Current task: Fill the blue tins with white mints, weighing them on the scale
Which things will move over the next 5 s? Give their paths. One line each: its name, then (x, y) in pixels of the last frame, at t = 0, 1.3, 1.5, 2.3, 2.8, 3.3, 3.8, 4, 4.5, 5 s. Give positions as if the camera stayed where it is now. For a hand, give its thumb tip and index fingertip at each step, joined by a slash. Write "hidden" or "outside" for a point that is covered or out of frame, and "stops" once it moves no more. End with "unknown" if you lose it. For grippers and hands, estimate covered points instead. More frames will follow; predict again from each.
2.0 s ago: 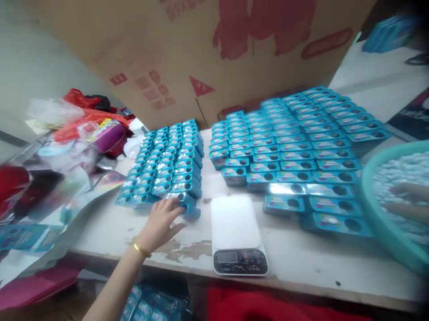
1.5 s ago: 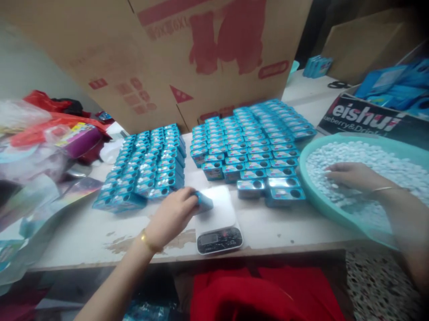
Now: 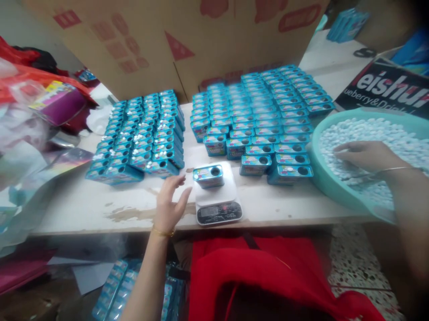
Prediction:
blue mint tin: (208, 176) (214, 181) (210, 176) (209, 176) (209, 176) (184, 137) (196, 135) stops
blue mint tin: (162, 167) (162, 167) (162, 167) (162, 167) (162, 167) (162, 166) (162, 164) (161, 164) (196, 170) (211, 173)
small handful of white mints: hidden (239, 189) (248, 190) (251, 197) (250, 200) (250, 198) (250, 200) (249, 201) (255, 200) (258, 205)
left hand: (190, 189)/(185, 176) (208, 188)/(206, 175) (210, 184)/(200, 171) (187, 184)/(183, 170) (206, 189)/(196, 166) (190, 142)/(178, 131) (188, 138)/(184, 125) (169, 167)/(163, 159) (197, 175)/(191, 175) (212, 172)/(207, 162)
right hand: (335, 155)/(334, 154) (239, 182)/(236, 178) (248, 187)/(246, 181) (254, 199)/(251, 191) (250, 196)/(246, 190) (249, 192)/(244, 189) (248, 194)/(244, 190) (248, 195)/(243, 191) (254, 193)/(251, 191) (255, 198)/(253, 195)

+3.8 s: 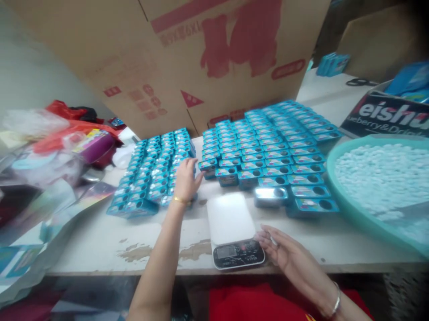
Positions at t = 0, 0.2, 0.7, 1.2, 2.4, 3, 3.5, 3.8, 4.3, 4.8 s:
blue mint tin: (178, 200) (178, 199) (212, 208) (228, 210) stops
small handful of white mints: (272, 240) (272, 242) (279, 240) (283, 247) hidden hidden hidden hidden hidden hidden
left hand: (202, 173)/(199, 162) (186, 202)/(180, 195) (214, 214)/(208, 213) (229, 211)/(224, 200) (224, 227)/(224, 210) (231, 219)/(230, 211) (231, 217)/(230, 207) (201, 234)/(199, 224) (203, 243)/(201, 236) (203, 243)/(201, 236)
right hand: (270, 233)/(264, 227) (269, 235)/(263, 229) (276, 231)/(273, 228) (278, 237)/(275, 233) (226, 200)/(222, 197) (343, 165)/(338, 162) (353, 191)/(362, 182) (399, 188)/(404, 183) (256, 200)/(250, 198) (231, 205)/(229, 202)

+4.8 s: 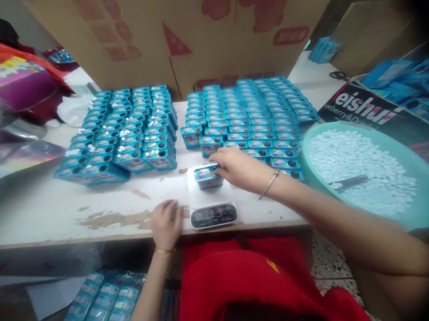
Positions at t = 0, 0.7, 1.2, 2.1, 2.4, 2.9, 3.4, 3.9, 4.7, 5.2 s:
blue mint tin: (208, 177) (208, 177) (208, 177) (214, 181) (213, 185) (208, 175) stops
small handful of white mints: hidden hidden hidden hidden (235, 189) (243, 193) (249, 210) (254, 225) (258, 212) (259, 213)
left hand: (180, 208)/(178, 202) (180, 208)/(178, 203) (197, 200)/(182, 180) (206, 192)/(220, 184) (206, 193)/(215, 182) (211, 185)/(197, 166) (258, 233)/(254, 231) (233, 207)/(242, 198) (183, 177)/(185, 169) (188, 177)/(189, 171)
right hand: (215, 170)/(212, 168) (326, 169)/(332, 168) (328, 157)/(326, 154) (239, 179)/(237, 177) (237, 181)/(237, 179) (245, 192)/(243, 189) (254, 223)/(250, 216) (255, 219)/(249, 216) (261, 208)/(256, 206) (263, 208)/(257, 205)

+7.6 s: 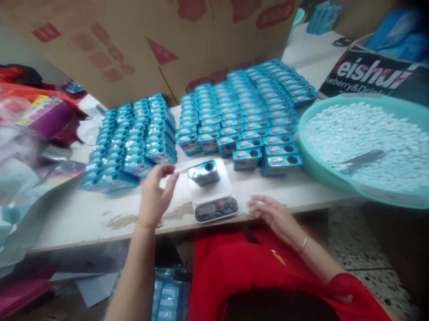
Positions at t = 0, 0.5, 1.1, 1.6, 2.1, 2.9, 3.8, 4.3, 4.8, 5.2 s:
pinch of white mints: hidden hidden hidden hidden hidden (208, 160) (241, 158) (204, 166) hidden hidden
left hand: (178, 174)/(175, 169) (176, 191)/(174, 183) (207, 184)/(206, 168) (210, 180)/(209, 167) (181, 191)/(178, 182) (183, 203)/(181, 197) (184, 203)/(183, 198) (184, 203)/(183, 199) (184, 202)/(183, 199) (182, 200)/(181, 193)
right hand: (258, 203)/(253, 199) (255, 200)/(253, 205) (207, 160)/(203, 153) (226, 158)/(220, 143) (311, 146)/(324, 144) (207, 162)/(206, 164) (236, 161)/(235, 158) (201, 161)/(204, 167) (207, 149)/(203, 151) (318, 135)/(310, 134)

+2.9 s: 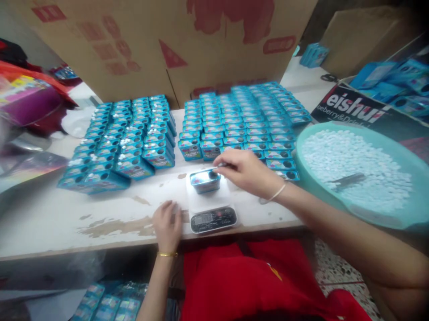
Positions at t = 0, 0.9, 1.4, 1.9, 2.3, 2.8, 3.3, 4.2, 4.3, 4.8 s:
blue mint tin: (206, 181) (206, 181) (206, 181) (206, 181) (206, 181) (206, 181) (207, 181) (203, 182) (204, 181) (191, 157)
pinch of white mints: (217, 169) (248, 170) (211, 174) hidden hidden hidden hidden hidden hidden hidden
left hand: (179, 210)/(177, 204) (180, 210)/(179, 205) (180, 210)/(179, 206) (180, 210)/(179, 206) (180, 208)/(178, 199) (204, 193)/(196, 171) (188, 188)/(178, 168) (208, 196)/(195, 168) (209, 196)/(198, 168) (192, 160)/(190, 149)
right hand: (216, 170)/(214, 172) (243, 171)/(241, 169) (209, 168)/(210, 175) (219, 158)/(214, 159) (320, 155)/(311, 153) (341, 167)/(331, 163) (337, 168)/(329, 164) (207, 171)/(208, 169) (209, 167)/(212, 166) (254, 199)/(248, 199)

